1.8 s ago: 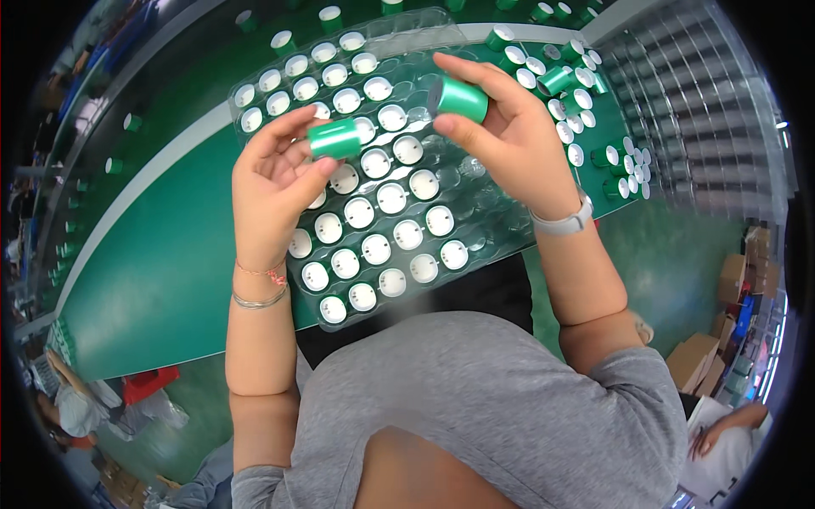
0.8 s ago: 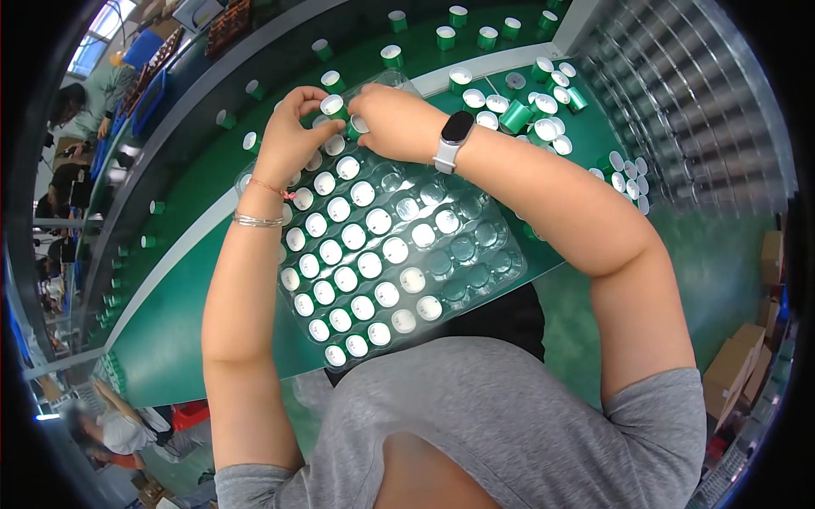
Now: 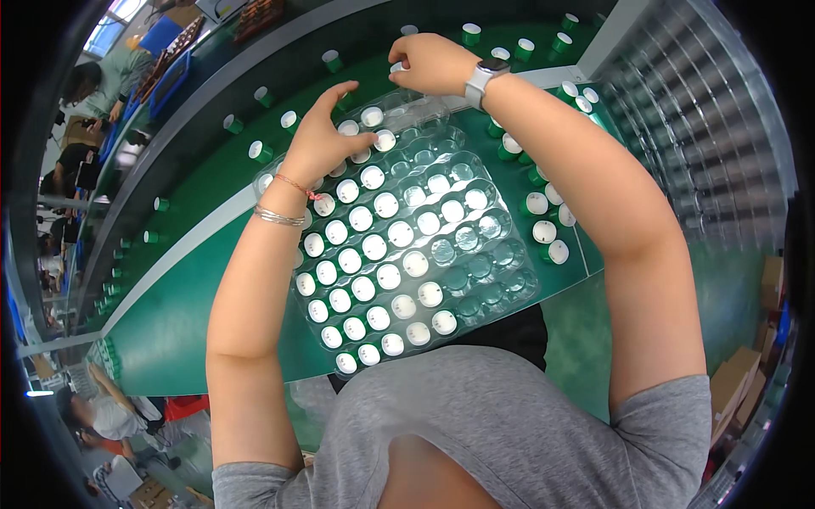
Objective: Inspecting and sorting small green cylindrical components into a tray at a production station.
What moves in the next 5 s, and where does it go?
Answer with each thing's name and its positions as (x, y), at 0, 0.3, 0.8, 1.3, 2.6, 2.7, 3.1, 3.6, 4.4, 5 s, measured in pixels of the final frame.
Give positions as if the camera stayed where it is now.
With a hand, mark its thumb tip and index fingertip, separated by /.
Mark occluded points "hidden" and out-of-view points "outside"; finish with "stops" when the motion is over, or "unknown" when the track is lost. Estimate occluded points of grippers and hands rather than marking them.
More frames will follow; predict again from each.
green cylinder with white and gray ends: hidden (332, 99) (307, 106) (332, 215) (350, 225) (349, 226) (347, 223) (342, 218) (330, 209) (316, 213)
green cylinder with white and gray ends: (399, 70) (385, 74) (370, 75) (379, 192) (380, 218) (381, 218) (378, 216) (371, 205) (372, 204) (380, 207)
left hand: (367, 135)/(353, 101) (334, 108)/(313, 79) (317, 118)/(310, 90) (342, 234)/(333, 197) (356, 243)/(341, 211) (356, 243)/(341, 212) (348, 240)/(336, 210) (344, 237)/(323, 195) (333, 234)/(314, 188) (307, 216)/(307, 180)
right hand: (393, 77)/(394, 59) (382, 76)/(390, 62) (369, 67)/(358, 64) (386, 198)/(375, 171) (376, 188)/(392, 214) (377, 187)/(392, 213) (374, 188)/(389, 211) (377, 212)/(369, 180) stops

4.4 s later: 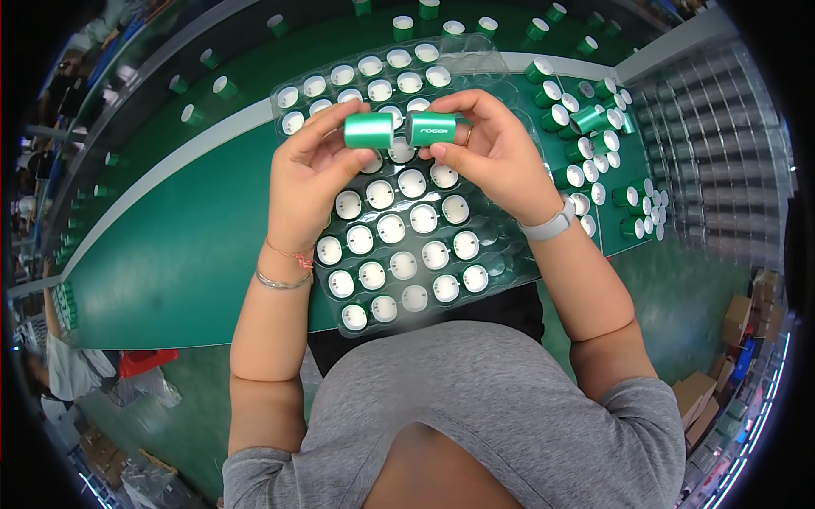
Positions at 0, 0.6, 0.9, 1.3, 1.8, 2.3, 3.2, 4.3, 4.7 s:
green cylinder with white and gray ends: (369, 130) (348, 134) (371, 140) (372, 152) (386, 148) (385, 148) (383, 144) (464, 129) (460, 136)
green cylinder with white and gray ends: (432, 129) (437, 136) (435, 137) (428, 143) (420, 139) (419, 141) (488, 109) (448, 103) (448, 103)
left hand: (369, 158)/(357, 101) (343, 132)/(345, 95) (377, 153)/(373, 106) (385, 168)/(384, 120) (391, 172)/(382, 112) (392, 170)/(385, 116) (385, 164)/(374, 114) (403, 178)/(397, 129) (399, 175)/(395, 136)
right hand: (435, 149)/(430, 109) (429, 145)/(425, 109) (423, 155)/(423, 117) (421, 159)/(421, 121) (424, 161)/(421, 100) (422, 164)/(420, 99) (471, 123)/(486, 81) (459, 147)/(459, 114) (465, 150)/(458, 124)

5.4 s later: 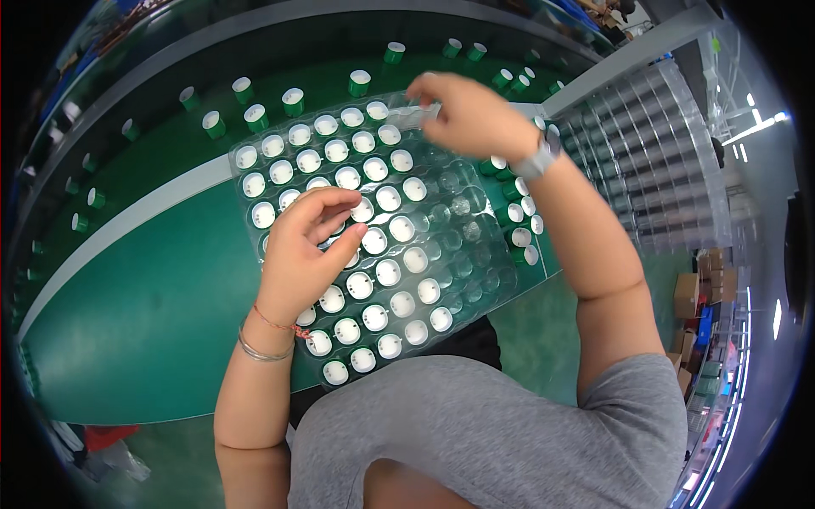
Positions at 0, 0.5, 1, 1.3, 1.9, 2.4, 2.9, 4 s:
green cylinder with white and gray ends: (393, 53) (384, 57) (374, 115) (350, 197) (347, 194) (351, 195) (345, 200) (349, 190)
green cylinder with white and gray ends: hidden hidden (400, 156) (373, 238) (390, 188) (391, 188) (381, 196) (379, 188)
left hand: (362, 230)/(359, 197) (362, 230)/(359, 201) (344, 218)/(319, 166) (353, 223)/(344, 178) (347, 220)/(342, 169) (351, 217)/(344, 167) (330, 190)/(330, 188) (360, 210)/(346, 170)
right hand: (428, 124)/(417, 94) (384, 67)/(385, 35) (378, 132)/(366, 105) (355, 214)/(341, 182) (395, 204)/(384, 172) (398, 205)/(386, 172) (383, 184)/(383, 191) (385, 208)/(369, 168)

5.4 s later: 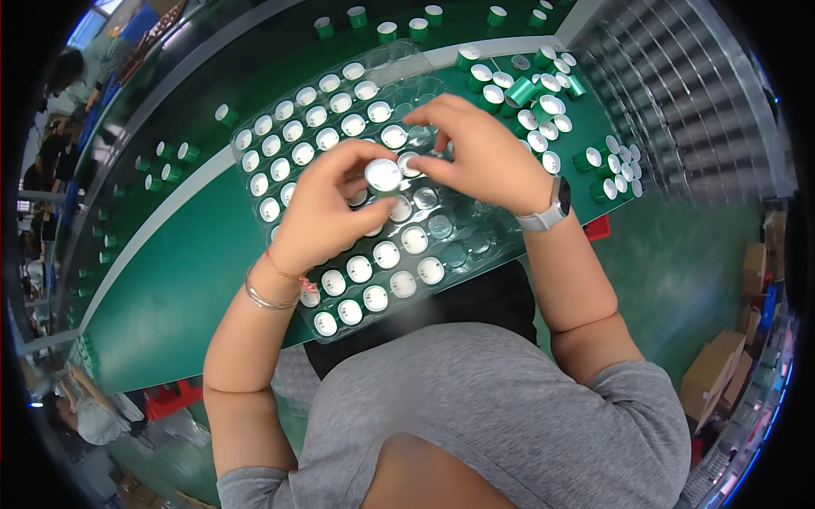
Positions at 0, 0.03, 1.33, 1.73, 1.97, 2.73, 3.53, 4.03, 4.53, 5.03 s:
green cylinder with white and gray ends: (382, 176) (393, 178) (438, 182) stops
green cylinder with white and gray ends: (410, 164) (424, 154) stops
green cylinder with white and gray ends: hidden hidden (318, 69) (347, 195) (346, 206) (357, 216) (371, 188) (356, 183) (363, 196) (364, 194)
green cylinder with white and gray ends: hidden hidden hidden (385, 202) (402, 182) (399, 202) (406, 179) (402, 174) (400, 186) (402, 185)
left hand: (380, 202)/(386, 157) (392, 205)/(398, 162) (312, 168)/(283, 126) (356, 215)/(341, 181) (360, 225)/(340, 194) (373, 236)/(350, 201) (363, 168)/(356, 189) (370, 195)/(350, 170) (397, 209)/(367, 171) (397, 209)/(365, 170)
right hand: (418, 166)/(411, 129) (423, 157)/(418, 120) (339, 86)/(318, 60) (387, 214)/(357, 172) (410, 202)/(394, 170) (411, 220)/(390, 195) (405, 179)/(405, 171) (412, 193)/(388, 158) (411, 201)/(386, 169) (409, 201)/(386, 164)

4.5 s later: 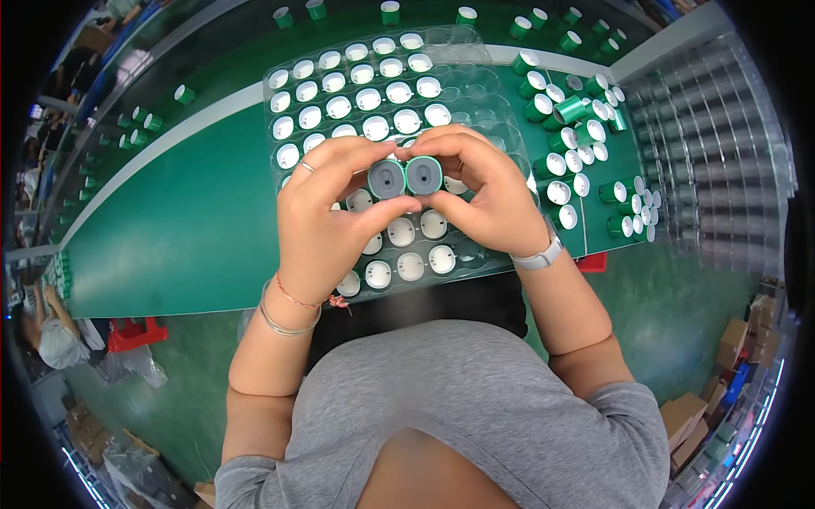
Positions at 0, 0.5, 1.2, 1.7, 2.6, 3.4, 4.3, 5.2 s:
green cylinder with white and gray ends: (386, 179) (387, 177) (423, 197) (453, 215) (501, 197) stops
green cylinder with white and gray ends: (423, 176) (426, 175) (476, 244) (494, 235) stops
green cylinder with white and gray ends: hidden hidden hidden hidden (329, 24) (404, 131) (430, 170) (437, 165)
green cylinder with white and gray ends: hidden hidden hidden hidden (462, 24) (513, 113) (469, 166) (474, 166)
left hand: (414, 199)/(392, 151) (414, 200)/(390, 149) (432, 220)/(439, 173) (443, 233)/(461, 198) (337, 34)/(326, 6) (406, 124)/(415, 96) (425, 192)/(426, 155) (435, 181)/(433, 143)
right hand: (430, 194)/(412, 153) (428, 193)/(414, 148) (484, 261)/(479, 229) (494, 255)/(509, 219) (484, 26)/(453, 17) (525, 136)/(516, 96) (469, 185)/(468, 148) (476, 181)/(468, 148)

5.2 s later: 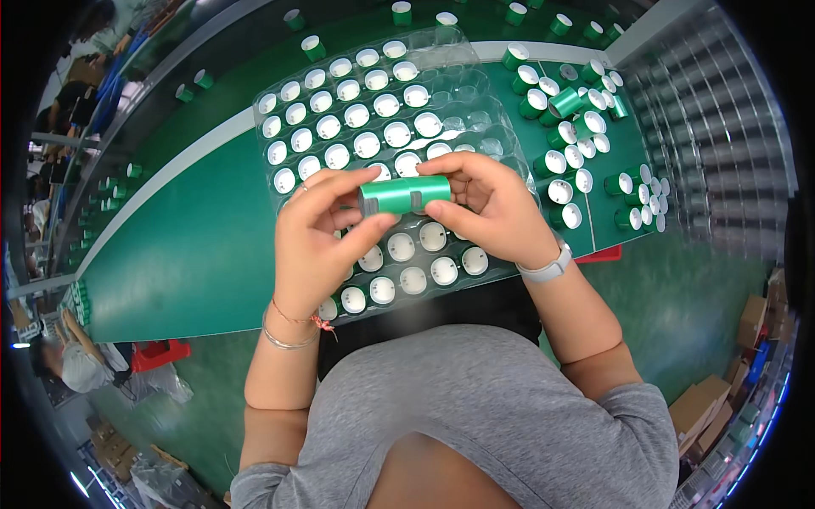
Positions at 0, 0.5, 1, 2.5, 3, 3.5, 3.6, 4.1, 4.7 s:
green cylinder with white and gray ends: (385, 197) (389, 168) (399, 184) (399, 178) (401, 176) (393, 175) (392, 175) (388, 173) (394, 182)
green cylinder with white and gray ends: (429, 192) (439, 168) (436, 174) (467, 171) (462, 174) (454, 173) (451, 182) (449, 175) (478, 182)
left hand: (385, 215)/(377, 174) (390, 175)/(388, 145) (405, 205)/(396, 159) (404, 199)/(395, 155) (405, 197)/(397, 153) (400, 198)/(391, 152) (399, 198)/(389, 152) (395, 196)/(385, 151) (398, 201)/(391, 156)
right hand: (432, 208)/(420, 172) (443, 179)/(435, 162) (440, 196)/(429, 147) (456, 183)/(440, 155) (451, 187)/(439, 166) (449, 191)/(434, 166) (447, 196)/(434, 170) (452, 191)/(428, 162) (441, 191)/(443, 182)

